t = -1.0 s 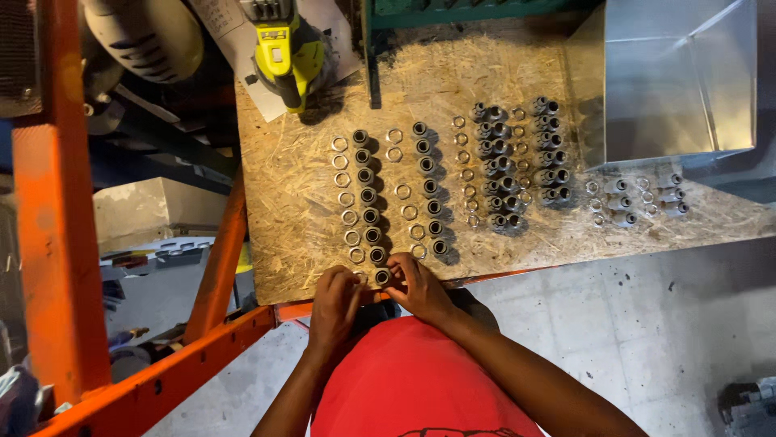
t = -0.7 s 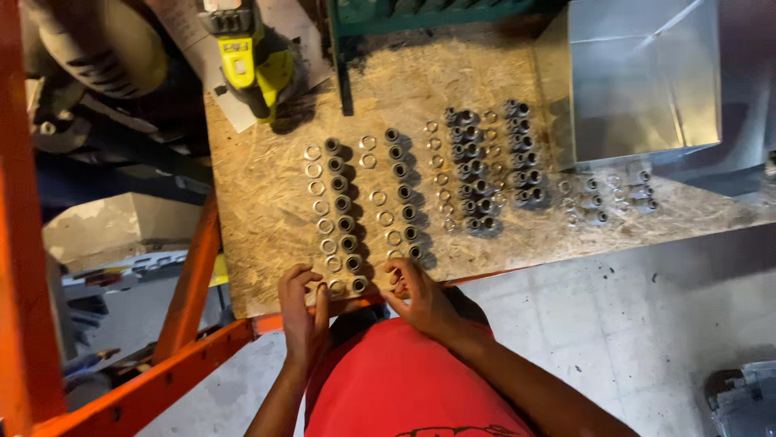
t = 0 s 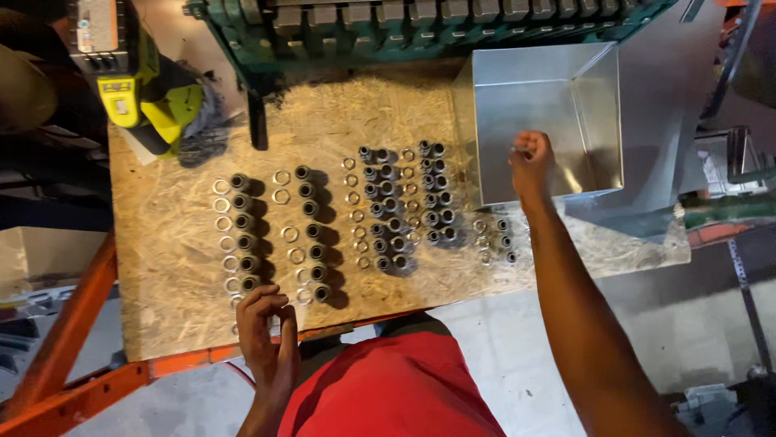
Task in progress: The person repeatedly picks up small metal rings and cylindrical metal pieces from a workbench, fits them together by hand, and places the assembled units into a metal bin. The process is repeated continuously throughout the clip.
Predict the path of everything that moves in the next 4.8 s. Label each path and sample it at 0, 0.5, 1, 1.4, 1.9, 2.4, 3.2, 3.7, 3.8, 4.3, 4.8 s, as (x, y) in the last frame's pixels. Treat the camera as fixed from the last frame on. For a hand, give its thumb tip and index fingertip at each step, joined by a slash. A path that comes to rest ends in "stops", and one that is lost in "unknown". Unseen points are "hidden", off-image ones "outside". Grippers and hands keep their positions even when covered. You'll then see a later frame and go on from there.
gray cylindrical metal fitting: hidden hidden hidden (426, 240) (332, 354) (320, 346) (325, 348) (327, 346) (326, 346) (331, 338) (343, 316)
left hand: (286, 312)/(285, 302) (304, 327)/(305, 321) (312, 343)/(311, 341) (344, 353)/(347, 338) (320, 376)/(317, 361) (257, 354)/(275, 346) (310, 375)/(305, 355) (307, 369)/(312, 345) (295, 360)/(311, 340) (301, 360)/(305, 341) (314, 330)/(311, 317)
right hand: (515, 150)/(522, 135) (463, 105)/(470, 75) (473, 100)/(472, 96) (446, 228)/(441, 215) (331, 359)/(328, 345) (315, 360)/(324, 326) (320, 363)/(332, 326) (320, 362)/(333, 329) (318, 363)/(331, 330) (325, 355)/(337, 321) (331, 331)/(340, 300)

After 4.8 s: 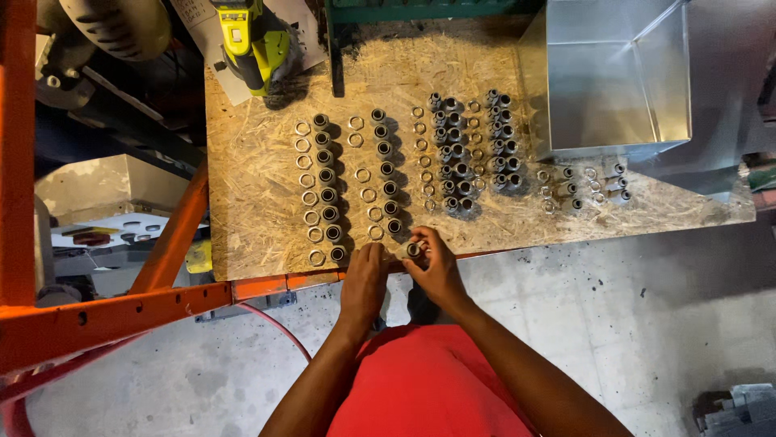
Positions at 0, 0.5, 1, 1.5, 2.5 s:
gray cylindrical metal fitting: (415, 250) (402, 247) stops
left hand: (386, 264)/(384, 251) (375, 263)/(375, 258) (374, 265)/(375, 260) (382, 275)/(382, 263) (454, 232)/(443, 218)
right hand: (404, 262)/(414, 233) (399, 261)/(404, 229) (397, 262)/(404, 231) (406, 270)/(419, 234) (546, 213)/(533, 200)

